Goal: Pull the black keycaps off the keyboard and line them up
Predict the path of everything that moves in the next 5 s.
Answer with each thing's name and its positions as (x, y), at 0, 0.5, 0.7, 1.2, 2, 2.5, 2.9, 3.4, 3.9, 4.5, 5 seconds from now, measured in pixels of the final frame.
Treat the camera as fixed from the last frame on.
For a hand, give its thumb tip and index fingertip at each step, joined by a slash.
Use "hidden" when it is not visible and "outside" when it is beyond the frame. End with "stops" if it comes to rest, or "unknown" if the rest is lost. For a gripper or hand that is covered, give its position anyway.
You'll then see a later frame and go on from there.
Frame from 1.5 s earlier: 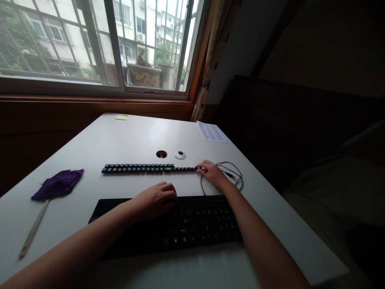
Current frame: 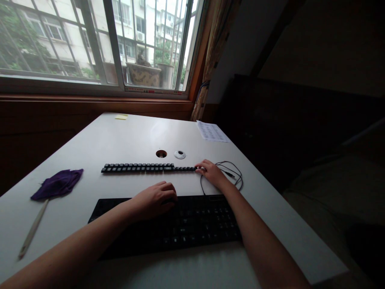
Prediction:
wire keycap puller: (203, 169) (203, 169) (203, 169) (203, 169) (211, 166) (229, 163) (234, 167) (240, 173) (248, 179) (124, 199) (103, 203)
black keyboard cable: (231, 175) (231, 175) (231, 175) (231, 175) (231, 175) (222, 177) (232, 180) (250, 190) (239, 195) (239, 199) (239, 199)
left hand: (174, 205)/(178, 203) (174, 204)/(177, 203) (174, 205)/(177, 203) (173, 205)/(177, 203) (173, 205)/(177, 203) (173, 204)/(177, 203) (174, 204)/(177, 203) (174, 206)/(180, 205) (88, 207)/(99, 201) (92, 211)/(98, 211) (93, 211)/(95, 212)
right hand: (197, 170)/(195, 168) (197, 171)/(195, 168) (197, 171)/(195, 167) (197, 171)/(195, 168) (204, 165)/(201, 163) (222, 161)/(220, 160) (215, 173)/(214, 172) (230, 183)/(227, 181) (249, 176)/(242, 178) (118, 186)/(127, 200) (80, 204)/(98, 214)

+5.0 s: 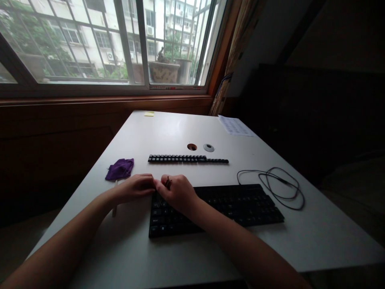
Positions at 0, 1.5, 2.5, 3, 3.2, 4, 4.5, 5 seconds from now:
wire keycap puller: (167, 183) (165, 187) (161, 189) (157, 191) (159, 190) (161, 190) (169, 183) (171, 181)
right hand: (153, 183)/(163, 192) (155, 187)/(161, 200) (152, 194)/(158, 200) (151, 197)/(154, 199) (152, 196)/(157, 200) (150, 195)/(157, 201) (158, 188)/(166, 196) (160, 180)/(165, 190)

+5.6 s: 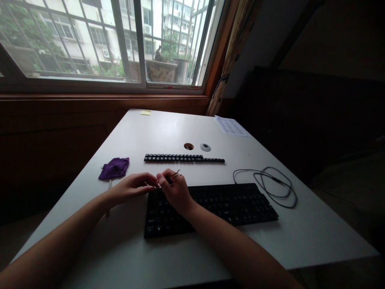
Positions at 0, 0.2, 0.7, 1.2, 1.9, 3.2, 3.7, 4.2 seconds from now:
wire keycap puller: (170, 178) (172, 176) (183, 173) (184, 173) (183, 172) (160, 179) (151, 176) (150, 177)
black keycap: hidden hidden (159, 190) (158, 185) (151, 170) (146, 167) (145, 164) (145, 164)
left hand: (153, 189)/(158, 184) (153, 184)/(158, 183) (160, 198)/(163, 192) (155, 187)/(160, 182) (149, 172)/(148, 167) (144, 168)/(144, 167) stops
right hand: (159, 175)/(159, 184) (162, 172)/(162, 182) (183, 164)/(178, 173) (185, 164)/(179, 172) (185, 164)/(178, 171) (161, 175)/(158, 176) (155, 175)/(149, 168) (153, 175)/(146, 167)

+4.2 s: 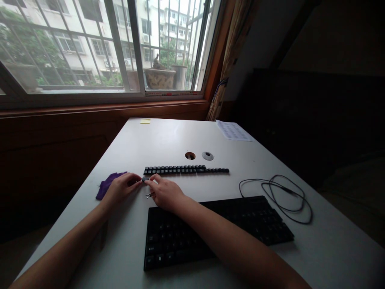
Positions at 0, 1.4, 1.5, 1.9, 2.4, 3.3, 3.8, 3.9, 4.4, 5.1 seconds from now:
left hand: (142, 182)/(141, 182) (142, 178)/(141, 179) (141, 177)/(140, 178) (139, 181)/(140, 175) (141, 185)/(143, 173) stops

